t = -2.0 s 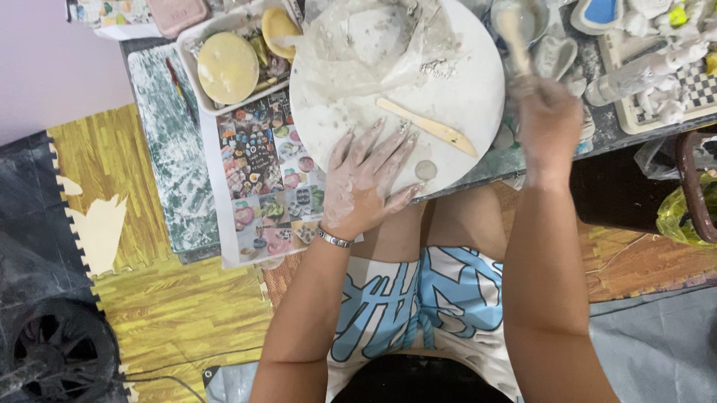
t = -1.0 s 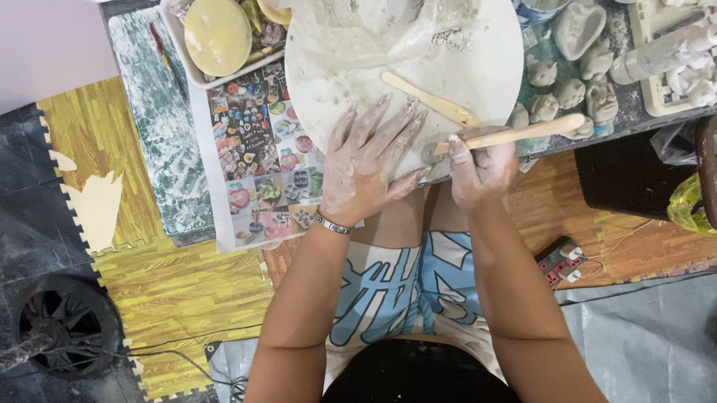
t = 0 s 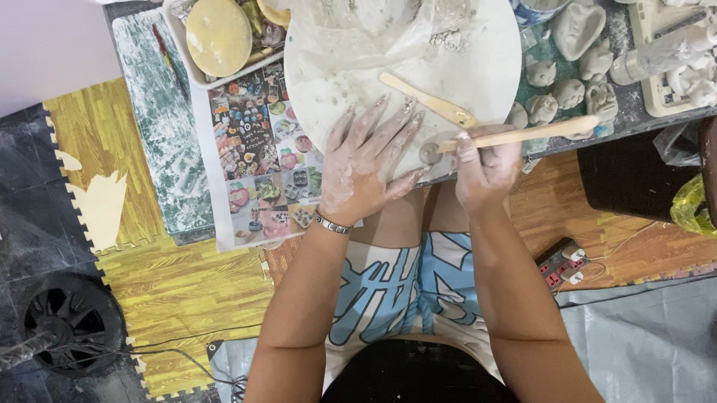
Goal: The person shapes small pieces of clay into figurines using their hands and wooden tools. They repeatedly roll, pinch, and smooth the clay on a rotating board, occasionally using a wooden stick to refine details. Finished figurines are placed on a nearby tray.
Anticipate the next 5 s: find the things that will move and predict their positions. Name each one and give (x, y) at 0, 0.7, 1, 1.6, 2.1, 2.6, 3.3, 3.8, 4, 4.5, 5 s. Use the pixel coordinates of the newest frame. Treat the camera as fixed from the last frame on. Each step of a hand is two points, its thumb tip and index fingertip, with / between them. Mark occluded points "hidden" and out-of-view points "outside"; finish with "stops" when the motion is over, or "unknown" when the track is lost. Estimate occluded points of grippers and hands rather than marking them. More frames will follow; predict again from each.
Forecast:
wooden modeling stick with angled tip: (518, 135) (497, 149) (498, 151) (494, 148) (530, 65) (483, 19) stops
clay lump in clear plastic wrap: (379, 17) (379, 17) (379, 17) (379, 17) (379, 17) (379, 17) outside outside outside outside outside
left hand: (417, 175)/(417, 119) (416, 174)/(416, 118) (417, 173)/(415, 119) (414, 173)/(414, 120) (416, 174)/(414, 121) (416, 176)/(414, 122) (423, 184)/(421, 122) stops
right hand: (463, 136)/(476, 134) (445, 145)/(457, 142) (449, 142)/(460, 140) (444, 145)/(456, 143) (478, 86)/(486, 93) (470, 76)/(488, 72) (379, 16)/(371, 3) (379, 39)/(370, 17) (381, 26)/outside outside outside

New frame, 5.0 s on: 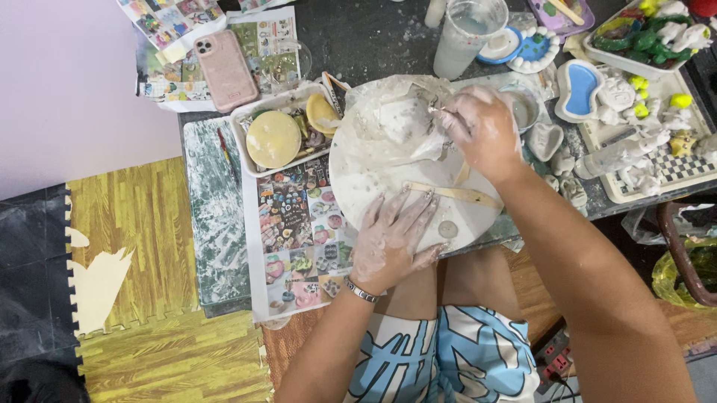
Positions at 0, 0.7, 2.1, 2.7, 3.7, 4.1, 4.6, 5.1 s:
clay lump in clear plastic wrap: (400, 119) (393, 120) (383, 167) (388, 165) (392, 165) (399, 154) stops
left hand: (438, 249)/(434, 200) (444, 248)/(435, 201) (367, 181)/(342, 145) (387, 187)/(354, 140) (385, 190)/(361, 146) (408, 176)/(408, 155) (403, 184)/(399, 169) (404, 183)/(395, 173)
right hand: (436, 117)/(450, 112) (431, 124)/(438, 118) (401, 166)/(400, 148) (400, 176)/(399, 161) (407, 169)/(408, 154) (415, 167)/(414, 157) (411, 171)/(412, 158) (416, 165)/(420, 159)

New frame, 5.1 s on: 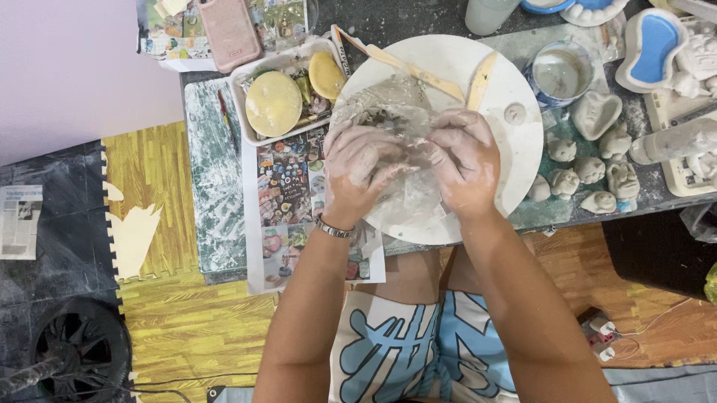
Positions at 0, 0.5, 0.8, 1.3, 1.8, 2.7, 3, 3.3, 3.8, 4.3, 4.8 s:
left hand: (405, 166)/(395, 154) (396, 165)/(395, 155) (392, 160)/(393, 151) (406, 166)/(391, 130) (402, 167)/(395, 163) (406, 167)/(398, 135) (399, 167)/(397, 153) (403, 172)/(397, 151) (396, 160)/(397, 151) (401, 162)/(398, 141) (403, 166)/(393, 160)
right hand: (422, 145)/(427, 138) (410, 161)/(408, 153) (413, 152)/(417, 150) (422, 144)/(428, 142) (410, 160)/(414, 155) (420, 149)/(422, 141) (411, 160)/(418, 149) (411, 161)/(419, 150) (426, 144)/(426, 139) (432, 143)/(430, 143) (425, 152)/(428, 142)

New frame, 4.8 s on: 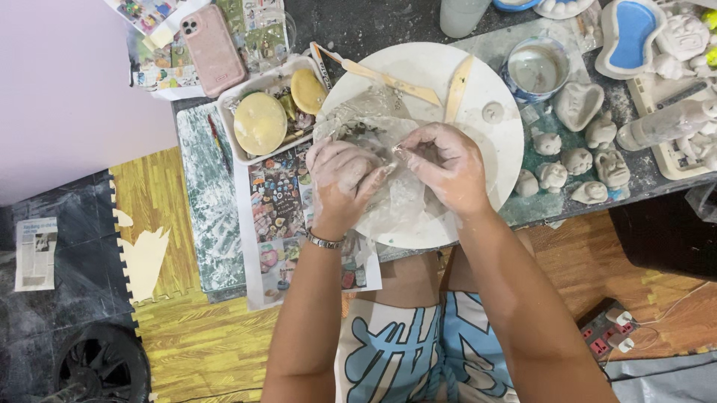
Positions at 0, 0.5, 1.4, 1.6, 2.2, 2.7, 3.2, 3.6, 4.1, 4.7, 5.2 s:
right hand: (407, 157)/(409, 146) (414, 155)/(413, 147) (412, 167)/(415, 160) (413, 166)/(417, 161) (424, 144)/(413, 150) (410, 162)/(414, 155) (414, 158)/(413, 151) (425, 150)/(420, 160) (429, 144)/(415, 159) (414, 164)/(406, 157) (410, 173)/(418, 166)

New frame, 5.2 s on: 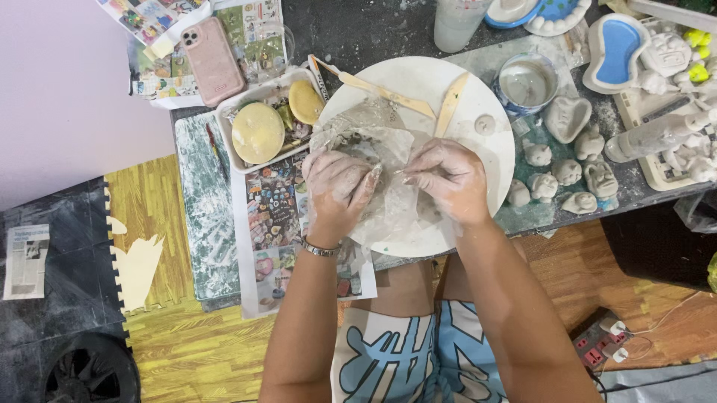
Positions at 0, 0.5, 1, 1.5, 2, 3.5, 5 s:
round white rotating board: (413, 157) (399, 160) (402, 171) (407, 166) stops
clay lump in clear plastic wrap: (369, 151) (370, 120) stops
left hand: (374, 177)/(370, 171) (343, 193)/(334, 169) (414, 202)/(376, 159) (424, 208)/(392, 156) (432, 205)/(398, 153) (431, 202)/(399, 151) (407, 219)/(407, 196)
right hand: (407, 180)/(414, 172) (510, 134)/(493, 144) (494, 60)/(507, 50) outside outside (470, 47)/(468, 42) (483, 226)/(469, 209)

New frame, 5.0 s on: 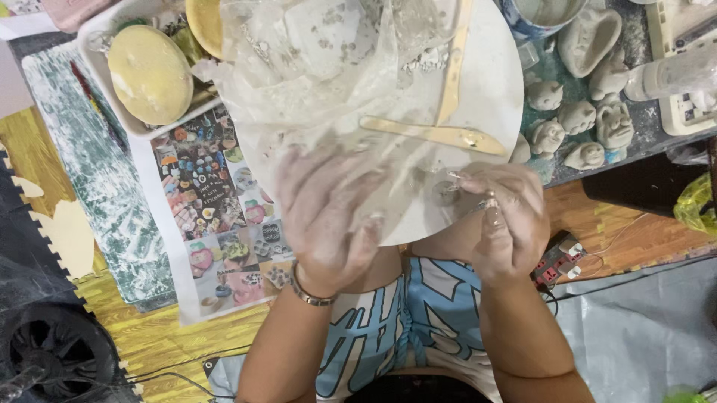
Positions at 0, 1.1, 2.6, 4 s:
left hand: (382, 209)/(381, 166) (455, 219)/(472, 186) (427, 209)/(428, 199) (368, 185)/(385, 194)
right hand: (488, 212)/(469, 179) (474, 205)/(465, 182) (426, 209)/(438, 203) (456, 217)/(574, 189)

